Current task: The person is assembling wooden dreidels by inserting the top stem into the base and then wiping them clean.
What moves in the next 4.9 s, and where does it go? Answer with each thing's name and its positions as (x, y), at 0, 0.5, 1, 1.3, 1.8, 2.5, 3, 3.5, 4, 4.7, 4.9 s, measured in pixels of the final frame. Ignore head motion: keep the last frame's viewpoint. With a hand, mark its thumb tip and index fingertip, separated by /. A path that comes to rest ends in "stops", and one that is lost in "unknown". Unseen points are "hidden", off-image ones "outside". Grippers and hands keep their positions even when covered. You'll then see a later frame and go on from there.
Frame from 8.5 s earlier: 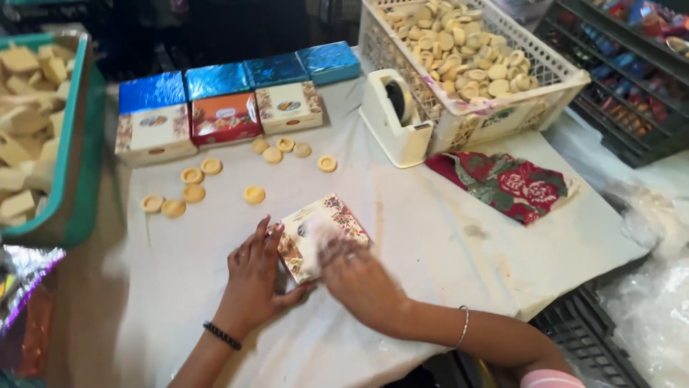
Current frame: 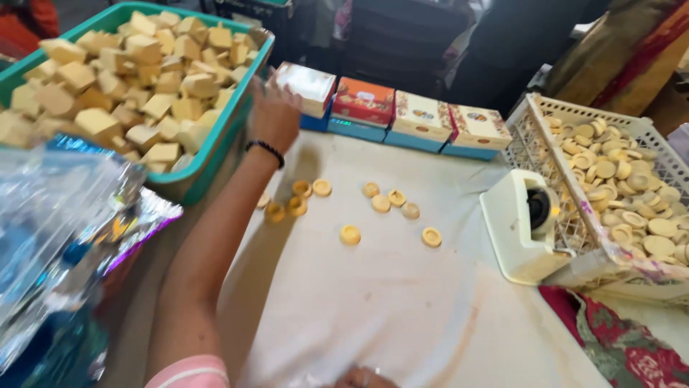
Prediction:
white wiping cloth: hidden hidden hidden outside outside (355, 303) (371, 295) (376, 293) (377, 307) (364, 314) (359, 326)
wooden dreidel: hidden hidden hidden hidden hidden hidden (373, 321) (375, 318) (368, 320) (357, 324) (355, 326)
wooden dreidel: hidden hidden hidden hidden (310, 259) (284, 283) stops
left hand: (289, 112)/(294, 100) (228, 104)/(195, 70) (205, 110)/(180, 86) (214, 101)/(193, 74) (297, 268)/(297, 236) (364, 344)/(364, 307) (368, 338)/(366, 308) (376, 338)/(366, 306) (368, 330)/(358, 296) (359, 342)/(360, 297) (349, 336)/(356, 293)

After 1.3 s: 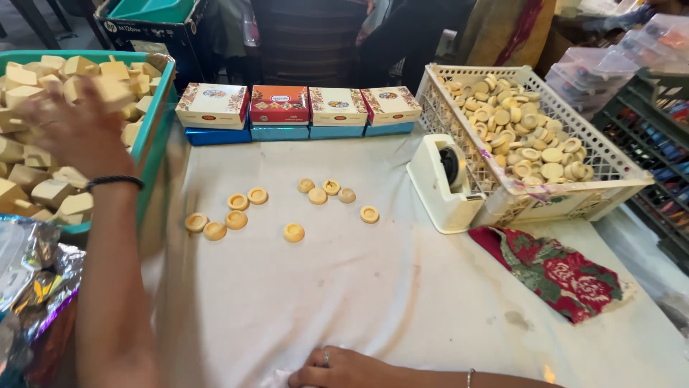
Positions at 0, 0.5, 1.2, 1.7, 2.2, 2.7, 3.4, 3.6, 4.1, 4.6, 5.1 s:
white wiping cloth: (280, 378) (300, 387) (305, 281) (320, 270) (327, 268) (330, 280) (317, 289) (315, 301) (337, 253) (325, 281) (340, 275)
wooden dreidel: hidden hidden hidden (330, 293) (330, 290) (322, 293) (315, 300) (314, 304) (323, 293) (318, 293) (322, 286)
wooden dreidel: hidden (254, 254) (225, 281) stops
left hand: (114, 120)/(80, 95) (247, 267)/(239, 236) (327, 318)/(319, 284) (328, 311)/(320, 285) (334, 308)/(319, 282) (324, 302)/(309, 275) (322, 318)/(313, 275) (312, 315)/(308, 273) (317, 310)/(310, 270) (322, 311)/(313, 280) (322, 311)/(328, 267)
right hand: outside outside (324, 324)/(312, 289) (341, 290)/(329, 275) (349, 278)/(339, 265) (356, 291)/(337, 274) (330, 321)/(318, 282) (331, 314)/(317, 298) (361, 281)/(348, 272) (335, 309)/(329, 276) (345, 289)/(336, 285)

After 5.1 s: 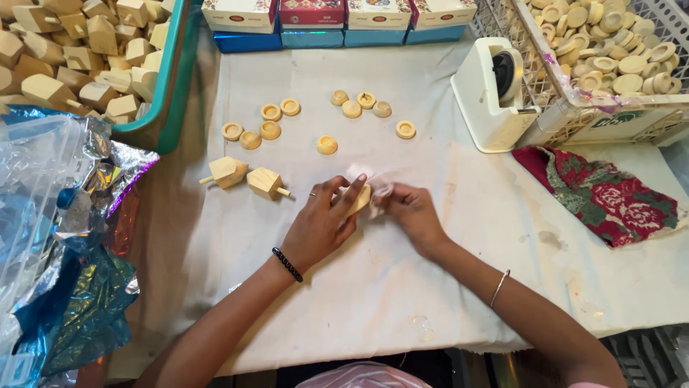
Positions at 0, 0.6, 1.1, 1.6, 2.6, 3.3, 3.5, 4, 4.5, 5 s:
white wiping cloth: (374, 190) (374, 174) (338, 203) (354, 202) (359, 198) (358, 209) (360, 211) (362, 178) (374, 188) (363, 203)
wooden dreidel: (356, 197) (359, 199) (342, 211) (353, 209) (358, 207) (361, 215) (363, 214) (364, 201) (374, 217) (374, 234)
left hand: (356, 221)/(364, 178) (356, 210)/(343, 182) (345, 216)/(356, 202) (339, 218)/(347, 165) (343, 211)/(345, 197) (344, 222)/(348, 214) (345, 221)/(349, 214) (345, 210)/(347, 202) (370, 241)/(372, 220) (377, 249)/(379, 247)
right hand: (378, 204)/(369, 200) (384, 201)/(379, 176) (357, 226)/(354, 211) (357, 213)/(355, 187) (362, 216)/(360, 187) (356, 231)/(349, 195) (356, 231)/(352, 195) (381, 183)/(361, 174) (387, 179)/(361, 196) (384, 188)/(359, 219)

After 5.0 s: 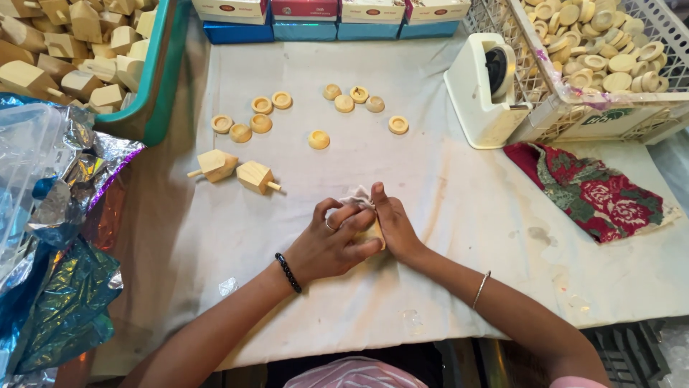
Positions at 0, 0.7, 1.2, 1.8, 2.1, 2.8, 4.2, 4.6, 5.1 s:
white wiping cloth: (358, 200) (372, 212) (369, 210) (371, 171) (346, 193) (348, 190) (349, 199) (349, 207) (358, 201)
wooden dreidel: (369, 232) hidden hidden (307, 201) (322, 232) (320, 227) hidden hidden hidden
wooden dreidel: (254, 177) (261, 177) (266, 177) (332, 184) (338, 192) (341, 196) (346, 210) (353, 217) (366, 219)
left hand: (372, 247)/(374, 245) (302, 181)/(293, 180) (289, 192)/(262, 163) (332, 195)/(325, 170) (328, 196)/(334, 187) (334, 198)/(337, 187) (339, 210)/(332, 213) (349, 224)/(343, 220) (359, 224)/(345, 220)
right hand: (380, 185)/(354, 217) (383, 179)/(371, 215) (381, 180)/(364, 213) (386, 186)/(373, 172) (354, 218)/(348, 188) (359, 209)/(354, 182) (359, 210)/(354, 192) (358, 207)/(351, 194) (373, 189)/(359, 196)

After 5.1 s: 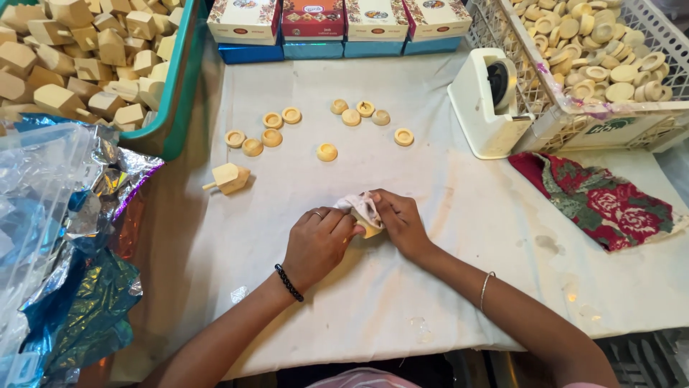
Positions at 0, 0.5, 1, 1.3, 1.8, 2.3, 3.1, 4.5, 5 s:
white wiping cloth: (361, 208) (367, 208) (364, 196) (341, 212) (347, 213) (356, 205) (345, 202) (358, 201) (357, 204)
left hand: (362, 230)/(348, 226) (345, 228)/(355, 218) (343, 224)/(347, 210) (339, 225)/(336, 220) (337, 225)/(336, 221) (341, 222)/(340, 218) (343, 225)/(340, 223) (338, 209)/(347, 219) (348, 214)/(354, 228)
right hand: (375, 196)/(362, 203) (377, 194)/(371, 203) (383, 197)/(375, 185) (351, 226)/(340, 204) (355, 222)/(345, 199) (366, 205)/(358, 197) (358, 226)/(348, 199) (368, 219)/(361, 197) (364, 227)/(357, 205)

